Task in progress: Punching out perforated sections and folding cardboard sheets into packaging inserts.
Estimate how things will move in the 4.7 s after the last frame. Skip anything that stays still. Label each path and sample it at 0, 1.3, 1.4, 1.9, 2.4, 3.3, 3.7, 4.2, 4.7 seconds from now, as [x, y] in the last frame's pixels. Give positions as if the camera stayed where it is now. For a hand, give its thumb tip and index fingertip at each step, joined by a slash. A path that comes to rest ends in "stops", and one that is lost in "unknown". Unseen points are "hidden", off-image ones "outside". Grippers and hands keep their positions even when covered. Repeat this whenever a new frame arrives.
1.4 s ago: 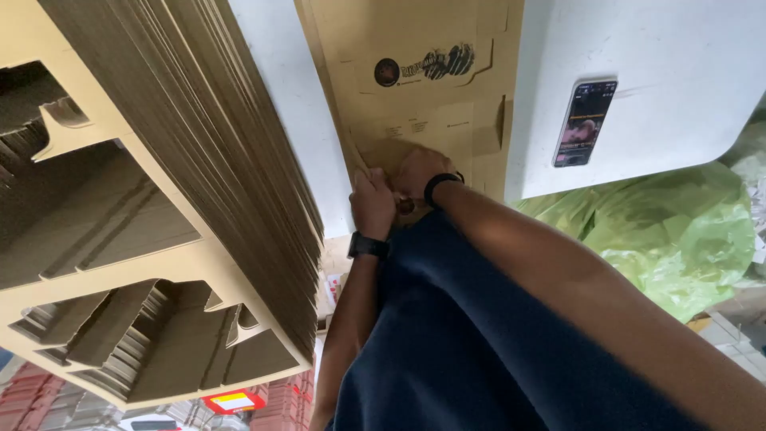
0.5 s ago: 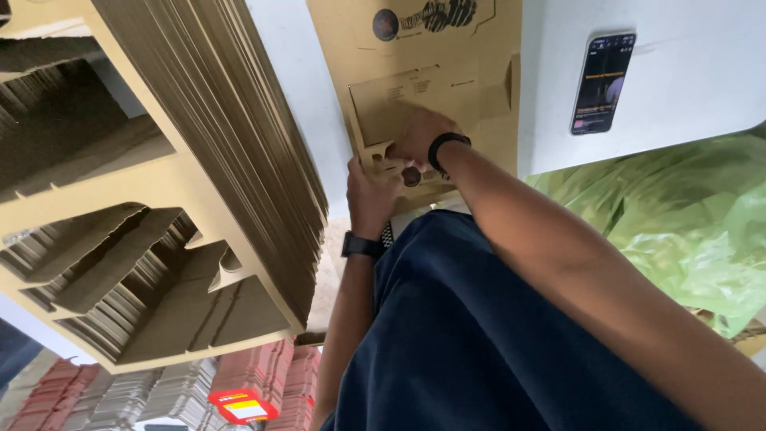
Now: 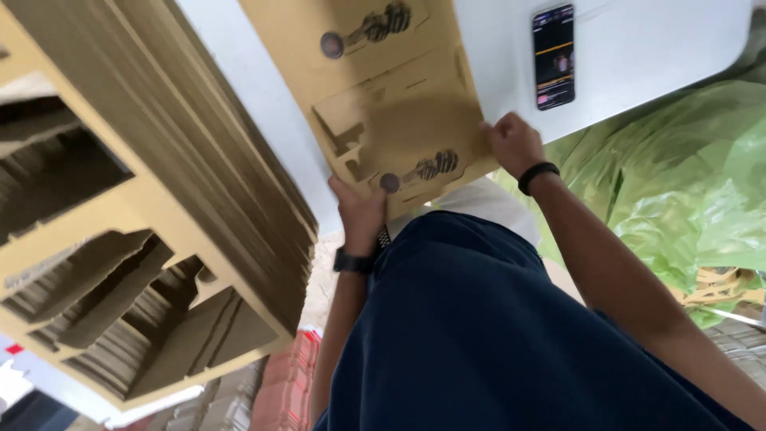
left hand: [381, 189]/[346, 167] [477, 118]/[416, 65] [475, 119]/[416, 64] [454, 149]/[433, 70] [465, 155]/[426, 73] [448, 154]/[421, 77] [472, 123]/[406, 67] [453, 122]/[403, 75] [450, 128]/[402, 77]
right hand: [487, 128]/[496, 131] [463, 137]/[474, 128] [462, 135]/[472, 130] [464, 134]/[467, 147] [457, 145]/[459, 157] [470, 113]/[484, 119] [460, 115]/[469, 122] [453, 114]/[474, 129] [457, 109]/[470, 129]

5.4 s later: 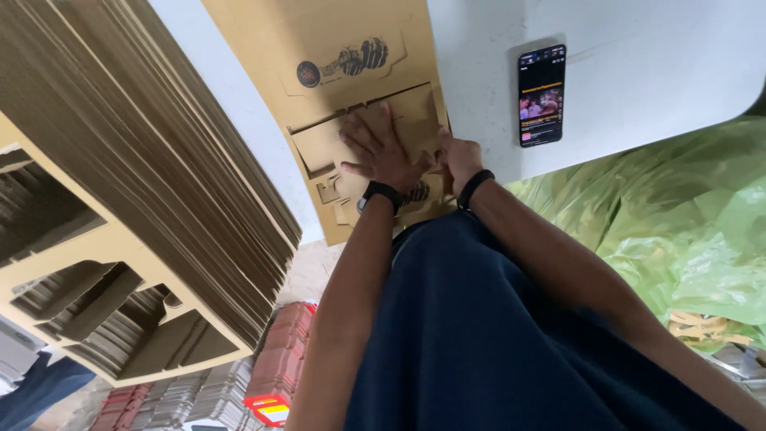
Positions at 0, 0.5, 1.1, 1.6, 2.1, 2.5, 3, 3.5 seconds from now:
bunch of brown perforated cardboard sheets: [353, 93] [349, 98] [353, 100] [354, 102] [354, 98] [363, 107] [377, 135] [370, 134]
bunch of brown die-cut box blanks: hidden hidden hidden hidden hidden hidden [404, 194] [442, 232]
left hand: [428, 157]/[381, 106] [429, 165]/[374, 111] [410, 229]/[406, 220] [404, 217]/[400, 206] [407, 224]/[405, 207] [407, 227]/[402, 212] [393, 217]/[390, 202] [370, 179]/[368, 166]
right hand: [445, 129]/[440, 151] [433, 123]/[427, 139] [438, 127]/[435, 137] [434, 204]/[440, 191] [402, 199]/[415, 194] [411, 201]/[436, 192] [412, 186]/[419, 179] [477, 219]/[485, 202]

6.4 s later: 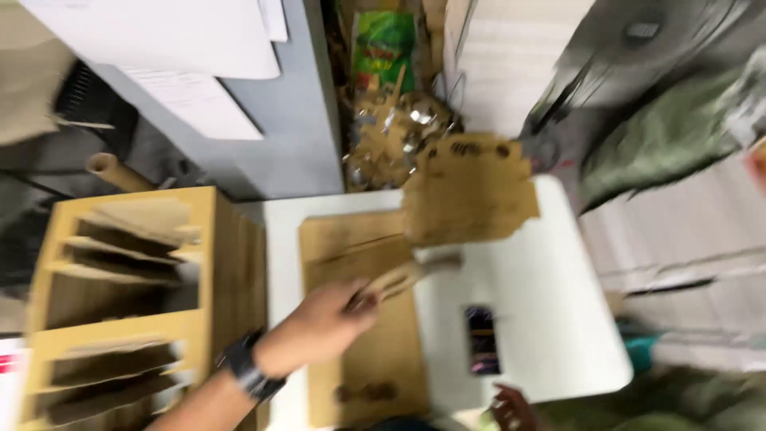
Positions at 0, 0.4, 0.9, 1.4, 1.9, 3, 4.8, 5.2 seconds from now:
bunch of brown perforated cardboard sheets: [401, 275] [377, 279] [511, 324] [247, 192] [553, 327] [370, 327] [372, 303] [383, 301]
left hand: [374, 315]/[372, 316] [386, 279]/[395, 274] [396, 383]/[438, 350] [373, 292]/[386, 270] [317, 253]/[313, 244] [339, 265]/[341, 266] unknown
right hand: [492, 410]/[491, 389] [415, 417]/[420, 385] [441, 370]/[442, 349] [444, 355]/[459, 328] [447, 350]/[469, 320] [394, 369]/[396, 371] [397, 339]/[403, 325] [428, 360]/[433, 360]

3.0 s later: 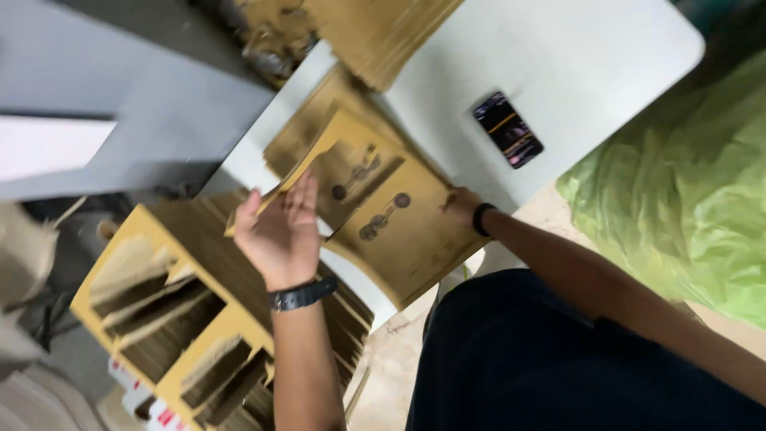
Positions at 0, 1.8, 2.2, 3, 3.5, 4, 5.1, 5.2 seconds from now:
bunch of brown perforated cardboard sheets: [377, 198] [381, 167] [387, 159] [370, 171] [369, 169] [359, 172] [365, 167] [368, 167]
right hand: [438, 206]/[442, 205] [425, 180]/[422, 163] [466, 174]/[472, 171] [450, 186]/[459, 162] [449, 197]/[452, 171] [395, 175]/[388, 153] [369, 188]/[374, 158] [376, 185]/[375, 162]

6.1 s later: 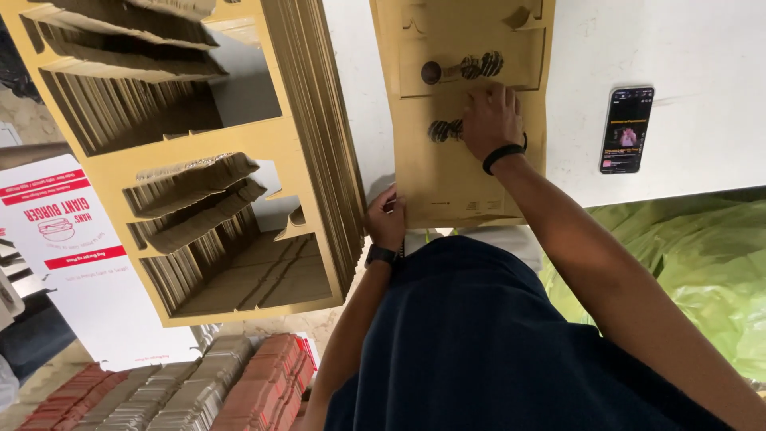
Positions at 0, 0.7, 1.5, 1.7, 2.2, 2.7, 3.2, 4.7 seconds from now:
left hand: [401, 199]/[394, 185] [410, 188]/[401, 191] [408, 197]/[396, 197] [408, 199]/[398, 200] [411, 204]/[397, 212] [413, 205]/[401, 208] [421, 207]/[408, 214] [408, 217]/[422, 218]
right hand: [469, 110]/[476, 99] [466, 126]/[467, 114] [413, 203]/[433, 208] [427, 207]/[441, 210] [421, 205]/[436, 204] [427, 202]/[441, 206] [431, 201]/[444, 204] [452, 210]/[471, 209]

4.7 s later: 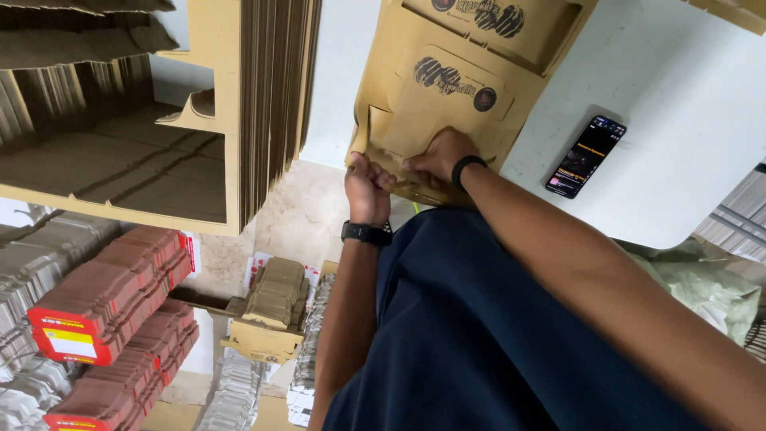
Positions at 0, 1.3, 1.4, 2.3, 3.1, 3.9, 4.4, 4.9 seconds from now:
bunch of brown perforated cardboard sheets: [469, 48] [471, 59] [471, 59] [465, 71] [472, 60] [464, 64] [463, 59] [457, 57]
left hand: [352, 155]/[367, 162] [419, 179]/[403, 183] [418, 183]/[402, 185] [400, 169]/[393, 177] [398, 173]/[396, 179] [462, 189]/[469, 167] [457, 197]/[499, 157] [461, 190]/[493, 152]
right hand: [403, 167]/[422, 174] [412, 178]/[430, 182] [412, 176]/[428, 181] [421, 186]/[431, 187] [423, 184]/[429, 190] [472, 197]/[457, 202] [465, 200]/[450, 203] [464, 199]/[450, 196]

